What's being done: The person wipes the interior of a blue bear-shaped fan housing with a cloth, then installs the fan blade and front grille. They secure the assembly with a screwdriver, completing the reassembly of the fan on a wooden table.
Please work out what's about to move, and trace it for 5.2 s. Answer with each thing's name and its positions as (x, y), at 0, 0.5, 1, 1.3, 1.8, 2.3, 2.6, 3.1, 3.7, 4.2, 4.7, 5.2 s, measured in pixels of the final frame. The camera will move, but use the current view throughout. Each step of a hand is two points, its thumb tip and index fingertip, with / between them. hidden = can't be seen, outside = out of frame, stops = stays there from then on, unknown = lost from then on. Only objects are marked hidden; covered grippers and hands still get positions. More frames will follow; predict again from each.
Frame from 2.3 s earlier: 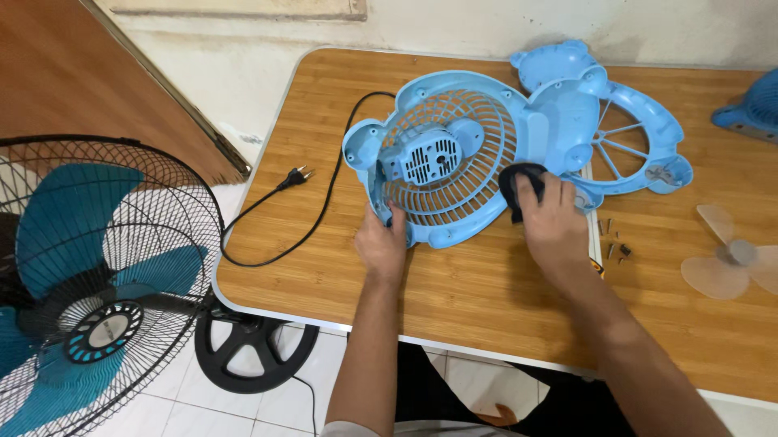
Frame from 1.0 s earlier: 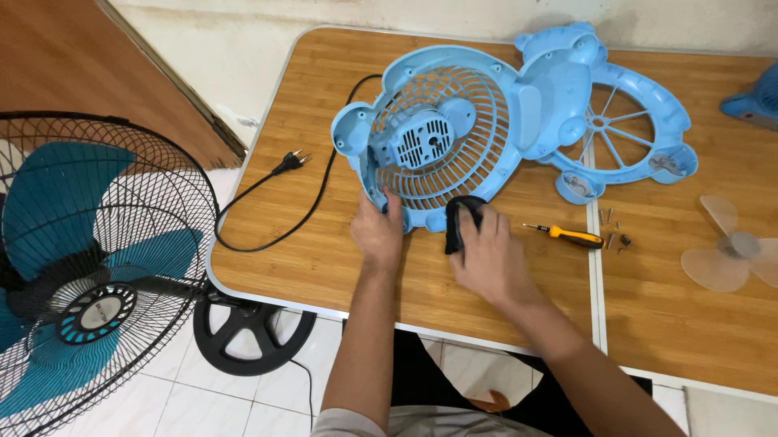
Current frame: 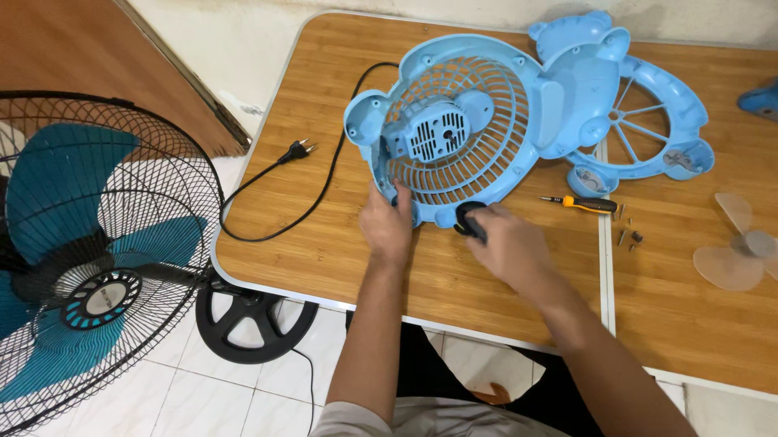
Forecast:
dark grey cloth: (470, 218) (451, 214) (489, 199) (468, 208) (533, 171) (488, 201) (493, 206) (514, 192) (553, 195) (522, 193) (530, 182) (553, 173)
left hand: (398, 180)/(388, 188) (398, 179)/(386, 183) (405, 180)/(392, 183) (406, 182)/(391, 183) (407, 181)/(392, 179) (405, 183)/(391, 183) (406, 183)/(390, 181) (406, 182)/(391, 183) (404, 181)/(386, 179) (397, 179)/(400, 194) (400, 167)/(346, 140) (401, 153)/(350, 127)
right hand: (467, 243)/(467, 215) (457, 242)/(447, 217) (498, 224)/(486, 206) (473, 235)/(454, 209) (539, 197)/(526, 171) (488, 235)/(487, 199) (493, 232)/(492, 201) (500, 221)/(510, 186) (547, 188)/(578, 172) (505, 183)/(536, 159) (512, 182)/(549, 155) (537, 179)/(573, 150)

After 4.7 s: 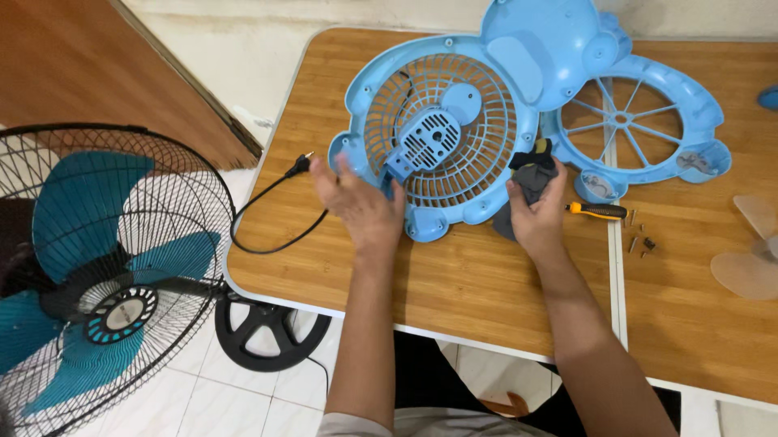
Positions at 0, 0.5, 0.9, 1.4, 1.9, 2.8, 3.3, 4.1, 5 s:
dark grey cloth: (529, 182) (551, 172) (569, 166) (509, 192) (516, 186) (488, 203) (479, 199) (498, 199) (488, 201)
left hand: (394, 175)/(337, 152) (395, 160)/(343, 138) (385, 170)/(368, 181) (392, 182)/(373, 181) (392, 185)/(371, 183) (400, 188)/(381, 193) (400, 188)/(384, 193) (399, 187)/(385, 192) (394, 185)/(380, 188)
right hand: (511, 183)/(547, 154) (535, 179)/(569, 148) (563, 194)/(576, 157) (510, 226)/(503, 189) (516, 215)/(510, 183) (487, 214)/(494, 206) (478, 225)/(481, 197) (504, 223)/(499, 198) (508, 227)/(505, 187)

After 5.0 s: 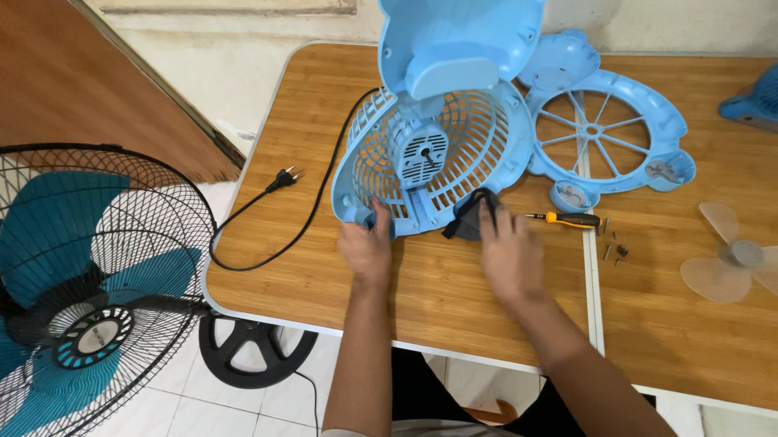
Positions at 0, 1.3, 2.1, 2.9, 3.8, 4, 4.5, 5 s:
blue bear-shaped rear fan housing with motor: (432, 136) (409, 134) (421, 156) (413, 170) stops
dark grey cloth: (472, 215) (529, 194) (537, 222) (529, 225) stops
translucent three-blade fan propeller: (745, 254) (745, 254) (745, 254) (745, 254) (745, 254) (745, 254) (744, 257) (732, 268)
left hand: (379, 199)/(365, 203) (372, 201)/(357, 204) (382, 213)/(364, 213) (380, 204)/(344, 224) (695, 314)/(699, 293) (725, 310)/(725, 275) (712, 311)/(714, 285) (719, 312)/(712, 278)
right hand: (493, 239)/(488, 200) (522, 214)/(548, 176) (488, 210)/(511, 168) (479, 200)/(492, 170) (767, 283)/outside (773, 284)/outside (772, 282)/outside (776, 283)/outside

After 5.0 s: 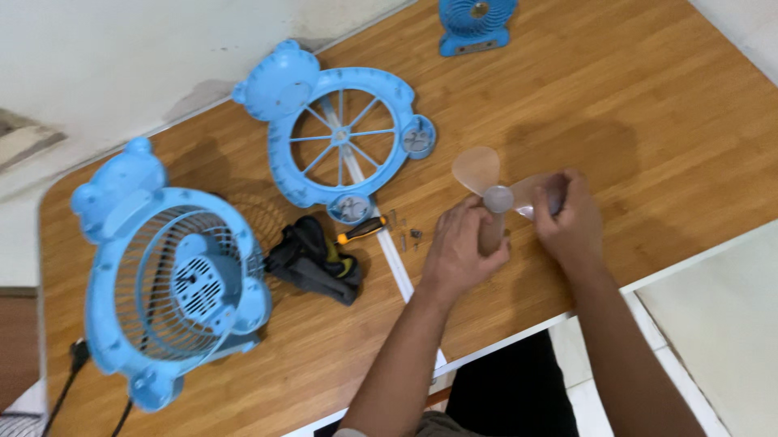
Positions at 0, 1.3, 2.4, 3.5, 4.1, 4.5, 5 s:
blue bear-shaped rear fan housing with motor: (177, 274) (177, 274) (197, 266) (172, 253) (175, 254) (172, 255) (169, 259)
translucent three-blade fan propeller: (497, 199) (230, 272) (176, 240) (164, 194) (183, 212) (193, 230) (178, 276)
left hand: (506, 243)/(486, 218) (259, 314)/(207, 297) (125, 295)/(72, 307) (119, 316)/(92, 313) (120, 319)/(93, 319) (117, 322)/(90, 321) (118, 327)/(88, 325)
right hand: (536, 189)/(560, 173) (359, 239)/(353, 215) (179, 232)/(154, 222) (175, 193)/(175, 192) (196, 237)/(189, 223) (215, 248)/(177, 206) (176, 290)/(154, 257)

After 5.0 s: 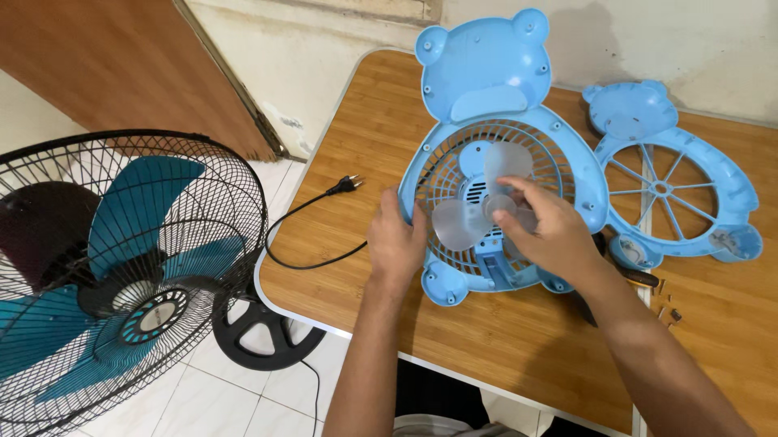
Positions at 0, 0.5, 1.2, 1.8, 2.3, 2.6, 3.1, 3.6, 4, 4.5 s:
blue bear-shaped rear fan housing with motor: (495, 188) (493, 189) (494, 192) (480, 201) (478, 197) (477, 198) (475, 198) stops
translucent three-blade fan propeller: (498, 208) (497, 207) (498, 200) (482, 202) (479, 203) (479, 205) (477, 206) (476, 202) stops
left hand: (417, 204)/(401, 186) (417, 204)/(400, 189) (421, 209)/(404, 192) (416, 220)/(397, 208) (415, 221)/(397, 209) (415, 221)/(398, 209) (415, 221)/(398, 208) (411, 221)/(386, 206) stops
right hand: (498, 218)/(503, 182) (492, 217)/(502, 192) (494, 204)/(503, 189) (478, 206)/(489, 196) (474, 206)/(499, 192) (473, 206)/(496, 197) (472, 206)/(497, 203) (473, 208)/(483, 180) (464, 212)/(469, 196) (475, 205)/(460, 172)

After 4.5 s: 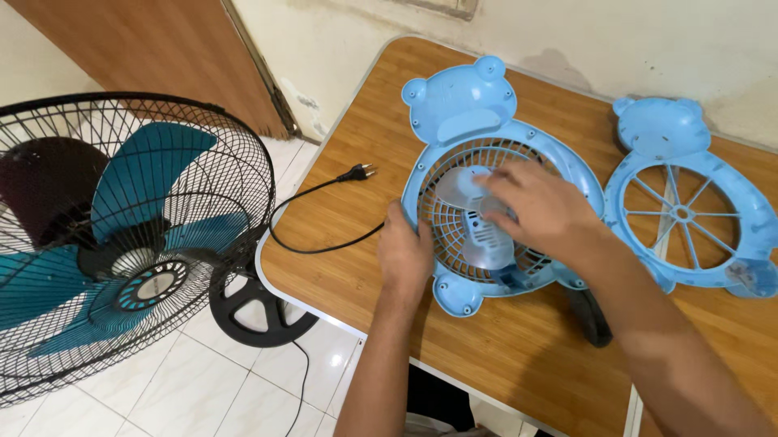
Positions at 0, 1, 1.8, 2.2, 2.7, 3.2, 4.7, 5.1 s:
blue bear-shaped rear fan housing with motor: (489, 202) (490, 201) (504, 210) stops
translucent three-blade fan propeller: (491, 208) (499, 209) (515, 215) stops
blue bear-shaped front grille: (681, 212) (681, 212) (681, 212) (681, 212) (678, 225) (678, 222) (571, 146) (528, 170)
left hand: (422, 218)/(400, 203) (431, 211)/(403, 191) (632, 337)/(632, 294) (669, 332)/(667, 296) (668, 316)/(664, 297) (689, 326)/(690, 310) (452, 261)/(437, 198) (477, 268)/(425, 205)
right hand: (495, 212)/(483, 177) (529, 225)/(531, 188) (737, 311)/(769, 300) (732, 313)/outside (752, 309)/outside (697, 304)/(737, 276) (606, 275)/(582, 235) (583, 275)/(547, 243)

